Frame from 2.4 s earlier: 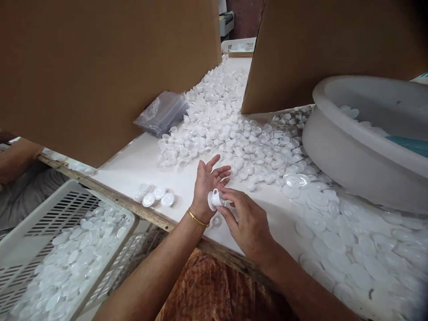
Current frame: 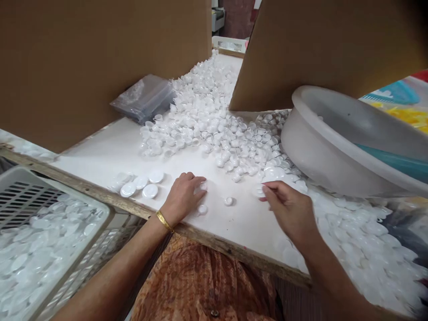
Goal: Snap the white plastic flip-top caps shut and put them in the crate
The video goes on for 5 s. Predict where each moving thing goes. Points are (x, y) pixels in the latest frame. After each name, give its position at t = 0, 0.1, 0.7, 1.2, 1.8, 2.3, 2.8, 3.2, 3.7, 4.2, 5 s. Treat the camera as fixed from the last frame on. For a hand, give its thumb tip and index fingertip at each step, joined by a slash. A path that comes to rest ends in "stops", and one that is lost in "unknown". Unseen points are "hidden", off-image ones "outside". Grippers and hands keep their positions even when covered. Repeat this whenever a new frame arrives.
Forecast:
white round plastic cap: (259, 191) (229, 186) (202, 185) hidden hidden (183, 186) (164, 185) stops
white round plastic cap: hidden hidden hidden hidden hidden hidden (294, 202) (250, 204) (201, 193) (198, 194) (202, 193)
left hand: (204, 190)/(206, 181) (200, 186)/(203, 177) (200, 183)/(201, 179) (199, 165)/(202, 160) (203, 167)/(210, 158) (190, 161)/(187, 159) (169, 159)/(167, 164) (208, 210)/(214, 194) (196, 187)/(198, 190) (195, 189)/(195, 192) (200, 165)/(204, 162)
right hand: (264, 190)/(260, 189) (236, 186)/(231, 185) (207, 191)/(200, 185) (206, 194)/(198, 187) (205, 200)/(199, 187) (263, 184)/(255, 174) (294, 206)/(294, 199) (256, 204)/(253, 194) (204, 193)/(199, 187) (198, 192)/(198, 188) (207, 188)/(201, 182)

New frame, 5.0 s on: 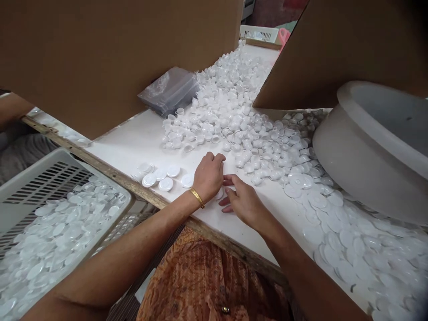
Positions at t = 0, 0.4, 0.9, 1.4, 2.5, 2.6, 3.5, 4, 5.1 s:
white round plastic cap: (220, 193) hidden hidden hidden (198, 191) stops
white round plastic cap: hidden hidden hidden (321, 212) (242, 207) (242, 206) (241, 207) hidden (226, 206)
left hand: (221, 163)/(225, 160) (235, 171)/(244, 154) (234, 168)/(235, 152) (222, 169)/(220, 158) (239, 200)/(243, 197) (239, 201)/(243, 200) (243, 200)/(242, 196) (252, 184)/(260, 167) (189, 178)/(187, 159)
right hand: (226, 188)/(220, 180) (241, 194)/(233, 181) (263, 192)/(252, 182) (324, 216)/(320, 212) (246, 203)/(248, 205) (245, 203)/(247, 206) (245, 203)/(248, 205) (246, 210)/(244, 203) (229, 214)/(229, 196)

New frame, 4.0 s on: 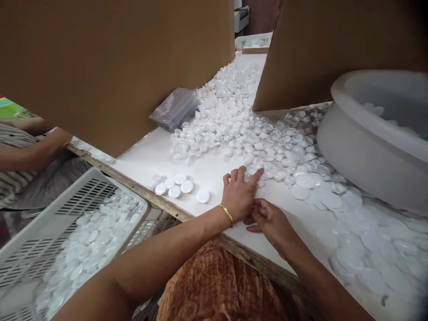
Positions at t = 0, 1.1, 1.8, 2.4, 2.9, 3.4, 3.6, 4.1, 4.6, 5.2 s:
handful of white caps: hidden hidden (179, 183) (65, 221) hidden hidden hidden hidden hidden hidden
small white ring-tab piece: hidden hidden hidden hidden hidden hidden hidden hidden (234, 195) (223, 210)
left hand: (254, 186)/(260, 169) (192, 185)/(191, 167) (180, 197)/(180, 176) (63, 224)/(75, 209) (95, 196)/(99, 186) (245, 167)/(250, 148) (257, 171)/(263, 159) (225, 186)/(228, 173) (234, 201)/(236, 192) (217, 203)/(218, 191)
right hand: (249, 212)/(247, 205) (232, 217)/(232, 199) (181, 195)/(183, 168) (66, 239)/(77, 200) (122, 221)/(118, 202) (271, 192)/(268, 178) (291, 199)/(290, 183) (260, 191)/(255, 187) (248, 208)/(247, 211) (243, 189)/(248, 188)

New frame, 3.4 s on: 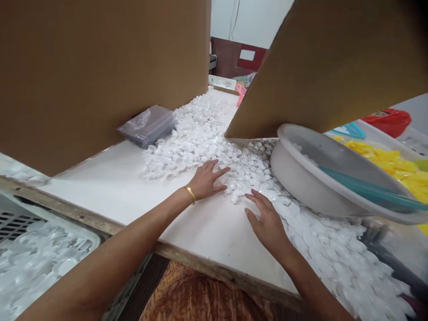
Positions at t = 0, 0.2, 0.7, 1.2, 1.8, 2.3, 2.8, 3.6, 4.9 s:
small white ring-tab piece: hidden hidden hidden (215, 215) (205, 231) stops
left hand: (224, 187)/(228, 170) (233, 190)/(237, 179) (207, 206)/(209, 193) (216, 221)/(217, 211) (200, 225)/(200, 212) (194, 219)/(193, 209) (199, 201)/(198, 196) (196, 190)/(198, 179) (200, 185)/(206, 177)
right hand: (248, 209)/(244, 196) (262, 213)/(259, 199) (238, 208)/(232, 205) (229, 225)/(229, 229) (223, 208)/(227, 206) (219, 213)/(217, 217) (222, 207)/(217, 201) (215, 196)/(212, 193) (208, 207)/(211, 204)

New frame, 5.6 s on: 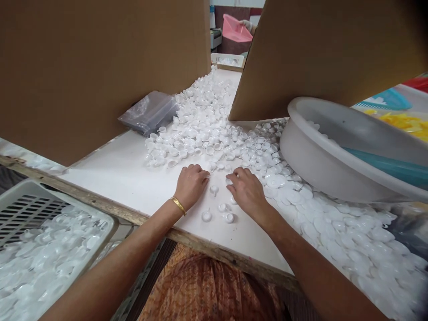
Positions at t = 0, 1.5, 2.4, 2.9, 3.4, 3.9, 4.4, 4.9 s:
white round plastic cap: hidden hidden hidden hidden hidden hidden (240, 217) (204, 214)
left hand: (208, 178)/(210, 174) (203, 187)/(204, 178) (214, 166)/(213, 161) (201, 161)/(201, 157) (218, 215)/(216, 184) (228, 205)/(227, 186) (229, 228)/(230, 229) (206, 213)/(201, 213)
right hand: (231, 185)/(228, 179) (233, 170)/(229, 172) (269, 205)/(262, 205) (272, 208)/(259, 199) (288, 255)/(287, 225) (255, 229)/(253, 217) (244, 220)/(239, 209) (207, 222)/(211, 218)

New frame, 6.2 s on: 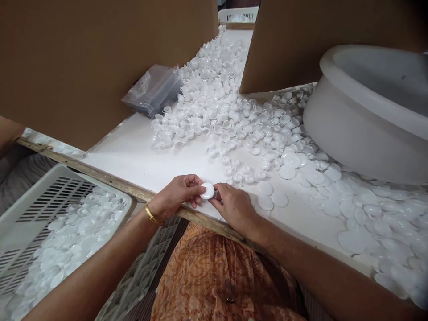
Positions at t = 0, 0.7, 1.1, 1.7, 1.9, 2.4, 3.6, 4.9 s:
white round plastic cap: (207, 191) (209, 192) (212, 191) (208, 196) (209, 193) (207, 189) (183, 173) (183, 173)
left hand: (209, 189)/(203, 190) (212, 191)/(205, 192) (213, 191)/(208, 191) (208, 191)/(200, 191) (208, 191)/(199, 190) (208, 189)/(199, 192) (229, 199)/(227, 199) (208, 197)/(216, 187)
right hand: (212, 198)/(214, 194) (212, 196)/(215, 193) (211, 195)/(216, 194) (222, 207)/(212, 198) (221, 208)/(210, 196) (219, 207)/(209, 196) (239, 185)/(233, 175) (221, 194)/(214, 185)

